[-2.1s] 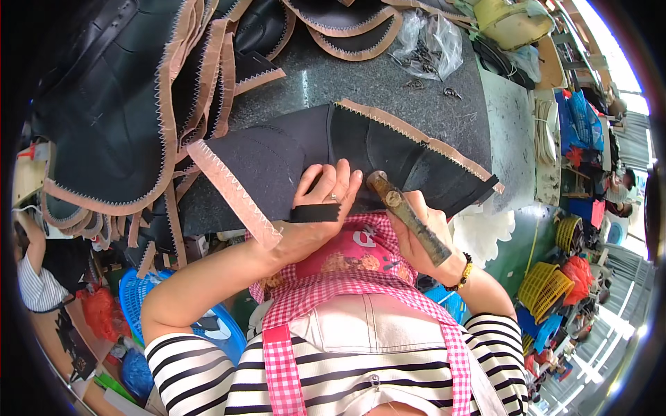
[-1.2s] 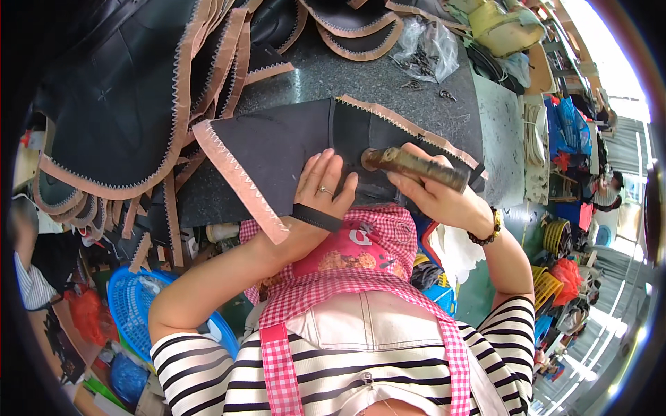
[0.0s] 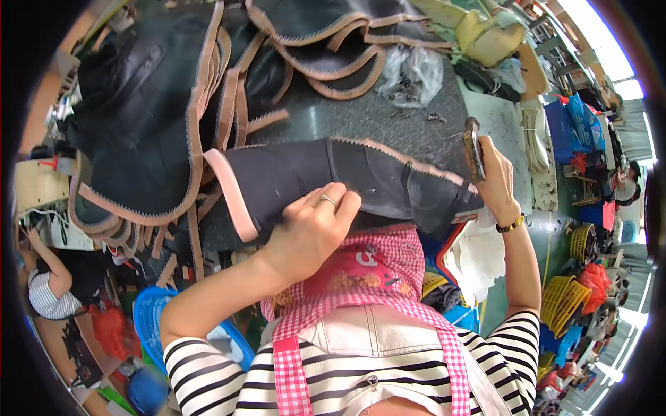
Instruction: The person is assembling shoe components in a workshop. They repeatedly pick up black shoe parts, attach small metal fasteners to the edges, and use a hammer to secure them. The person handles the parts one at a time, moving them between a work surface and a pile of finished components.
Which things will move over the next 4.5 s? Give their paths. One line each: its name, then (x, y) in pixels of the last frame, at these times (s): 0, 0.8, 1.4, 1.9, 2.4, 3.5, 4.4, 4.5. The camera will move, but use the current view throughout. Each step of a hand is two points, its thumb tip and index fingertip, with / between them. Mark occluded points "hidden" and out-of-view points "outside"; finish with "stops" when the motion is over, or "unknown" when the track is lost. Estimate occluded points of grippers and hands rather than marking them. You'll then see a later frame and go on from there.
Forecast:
wooden-handled hammer: (475, 152) (509, 171) stops
black shoe upper with tan trim: (338, 182) (307, 5) stops
small dark metal fastener: (435, 118) (433, 126) (400, 193) (393, 225) (395, 232) (400, 255) (382, 202) (380, 208)
left hand: (338, 213)/(346, 202) (400, 91)/(393, 62) (374, 196)/(373, 191) (374, 230)/(373, 218) (369, 253)/(380, 239) (379, 257)/(378, 254) (367, 214)/(368, 187) (365, 221)/(369, 192)
right hand: (469, 156)/(477, 145) (428, 136)/(430, 125) (402, 190)/(392, 191) (390, 225)/(389, 210) (390, 236)/(395, 214) (399, 265)/(403, 259) (379, 224)/(387, 203) (386, 223)/(387, 208)

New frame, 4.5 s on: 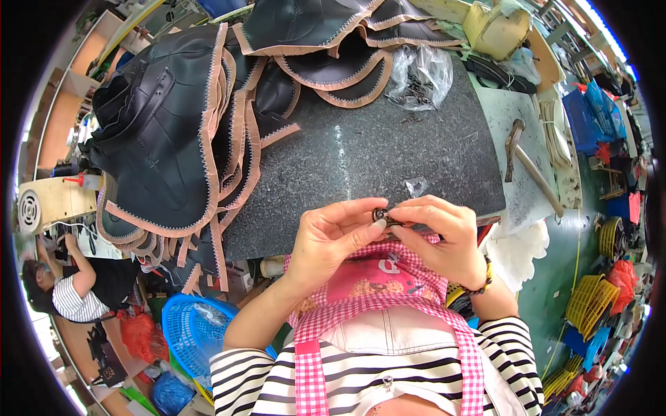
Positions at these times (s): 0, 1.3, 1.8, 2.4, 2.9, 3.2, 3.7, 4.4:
small dark metal fastener: (382, 216) (382, 251) (385, 253) (384, 242) (387, 239) (388, 237) stops
left hand: (377, 229)/(379, 200) (372, 255)/(378, 242) (373, 258)/(380, 243) (371, 253)/(378, 237) (375, 237)/(384, 224) (380, 235)/(387, 225) stops
right hand: (397, 230)/(396, 215) (408, 264)/(402, 249) (412, 265)/(408, 251) (405, 244)/(406, 235) (404, 251)/(400, 241) (404, 248)/(396, 242) stops

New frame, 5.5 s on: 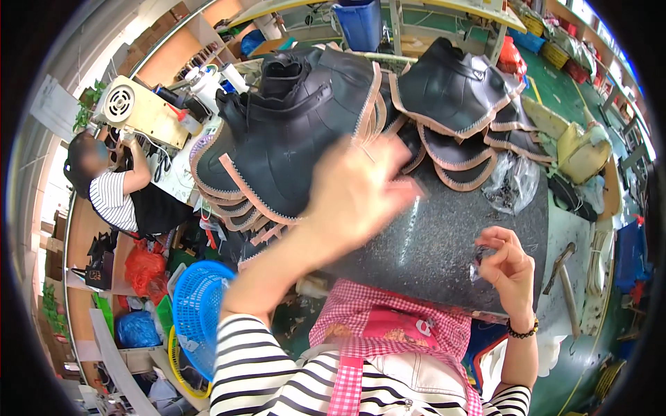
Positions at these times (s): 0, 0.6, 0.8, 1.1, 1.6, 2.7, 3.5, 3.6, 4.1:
black shoe upper with tan trim: (297, 130) (350, 167) (378, 223) (380, 230) (398, 238) (416, 269) (418, 274) (419, 276) (454, 269)
small dark metal fastener: (484, 253) (508, 272) (458, 274) (389, 273) (396, 286) (416, 301) (414, 310) (414, 311) hidden
left hand: (403, 181)/(399, 153) (309, 138)/(315, 72) (359, 245)/(336, 215) (377, 262)/(371, 244) (384, 294)/(389, 265) (404, 313)/(395, 305) (404, 320)/(393, 315) (405, 321)/(391, 316) (399, 318)/(410, 307)
right hand: (477, 271)/(483, 268) (494, 279)/(501, 268) (419, 293)/(417, 284) (396, 272)/(392, 263) (401, 284)/(410, 266) (422, 301)/(425, 292) (421, 312)/(426, 306) (421, 315)/(425, 308) (439, 311)/(446, 309)

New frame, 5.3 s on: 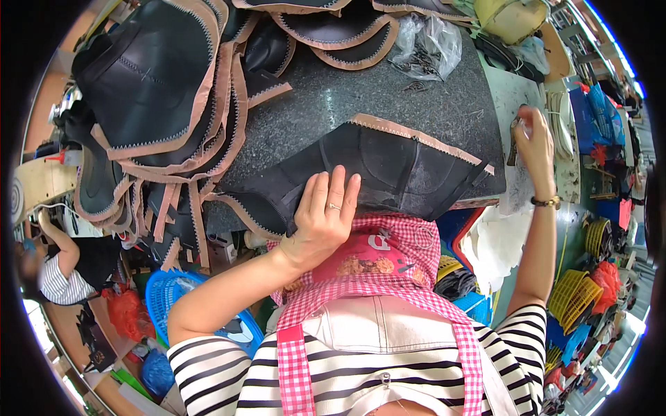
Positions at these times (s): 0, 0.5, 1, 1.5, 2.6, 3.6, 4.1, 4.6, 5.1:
wooden-handled hammer: (520, 148) (461, 172) (410, 169) (385, 234) (401, 198) (535, 141) stops
black shoe upper with tan trim: (359, 175) (350, 175) (352, 179) (360, 175) (354, 176) outside outside stops
small dark metal fastener: (416, 87) (416, 87) (416, 87) (416, 87) (416, 87) (416, 87) (416, 87) (400, 82) (405, 102)
left hand: (336, 203)/(353, 176) (336, 205)/(352, 177) (344, 209)/(356, 183) (348, 203)/(352, 181) (347, 211)/(350, 196) outside (387, 100)/(384, 79) (384, 86)/(388, 78) (390, 110)/(394, 100)
right hand: (512, 125)/(514, 115) (461, 176)/(442, 166) (394, 193)/(394, 183) (396, 235)/(398, 226) (386, 213)/(389, 185) (499, 118)/(500, 102) (413, 99)/(418, 96) (407, 96)/(412, 88) (405, 112)/(403, 106)

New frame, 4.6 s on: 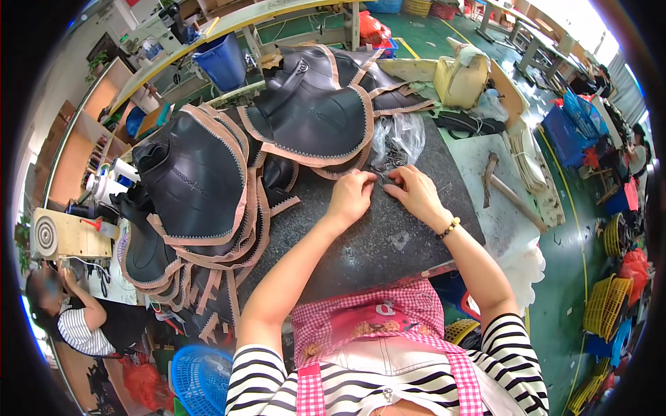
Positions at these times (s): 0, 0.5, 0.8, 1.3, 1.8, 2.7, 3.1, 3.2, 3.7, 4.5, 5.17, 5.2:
black shoe upper with tan trim: (193, 177) (193, 177) (193, 177) (193, 177) (193, 177) (193, 177) (193, 177) (193, 177) (193, 177) (191, 181) (339, 278) (346, 277)
small dark metal fastener: (381, 179) (381, 198) (377, 236) (380, 261) (384, 273) (375, 254) (371, 251) (372, 251) (379, 254) (385, 211) (360, 264) (359, 267)
left hand: (371, 184)/(374, 176) (374, 204)/(378, 196) (369, 231)/(375, 228) (380, 256)/(385, 256) (388, 268)/(393, 267) (370, 265)/(372, 255) (366, 261)/(366, 250) (368, 258)/(366, 247) (373, 262)/(372, 255) (180, 160)/(155, 149) (304, 302)/(295, 282) (307, 303)/(299, 286)
right hand: (390, 188)/(393, 180) (386, 204)/(384, 199) (380, 231)/(377, 221) (392, 268)/(388, 250) (396, 271)/(393, 261) (395, 272)/(387, 259) (385, 264)/(391, 250) (384, 261)/(388, 247) (386, 265)/(388, 245) (400, 194)/(405, 203) (362, 285)/(347, 279) (360, 289)/(346, 283)

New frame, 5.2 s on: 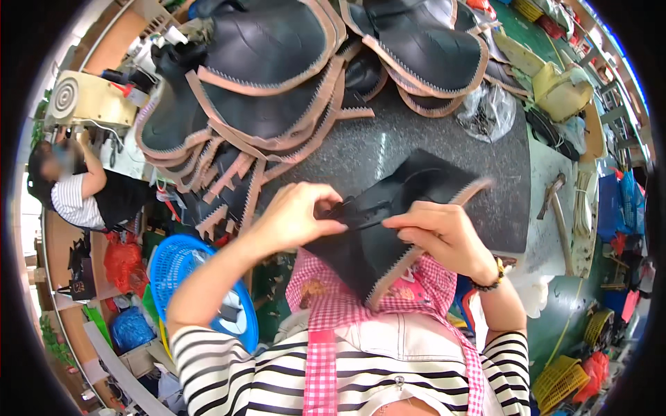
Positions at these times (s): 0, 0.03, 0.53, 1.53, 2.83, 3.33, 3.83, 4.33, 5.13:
black shoe upper with tan trim: (385, 218) (392, 220) (406, 223) (410, 229) (415, 233) (422, 228) (427, 232) (425, 234) (418, 229)
small dark metal fastener: (422, 214) (420, 217) (381, 250) (378, 266) (391, 268) (396, 257) (401, 259) stops
left hand: (336, 230)/(334, 204) (339, 232)/(336, 210) (365, 254)/(366, 242) (368, 270)/(372, 255) (379, 273)/(370, 264) (379, 264)/(378, 253) (387, 262)/(377, 252) (383, 262)/(385, 253) (394, 265)/(393, 253)
right hand: (414, 236)/(402, 223) (409, 240)/(397, 226) (387, 263)/(386, 253) (389, 270)/(391, 260) (398, 272)/(404, 265) (407, 261)/(412, 249) (412, 261)/(411, 253) (408, 264)/(414, 251) (407, 262)/(408, 252)

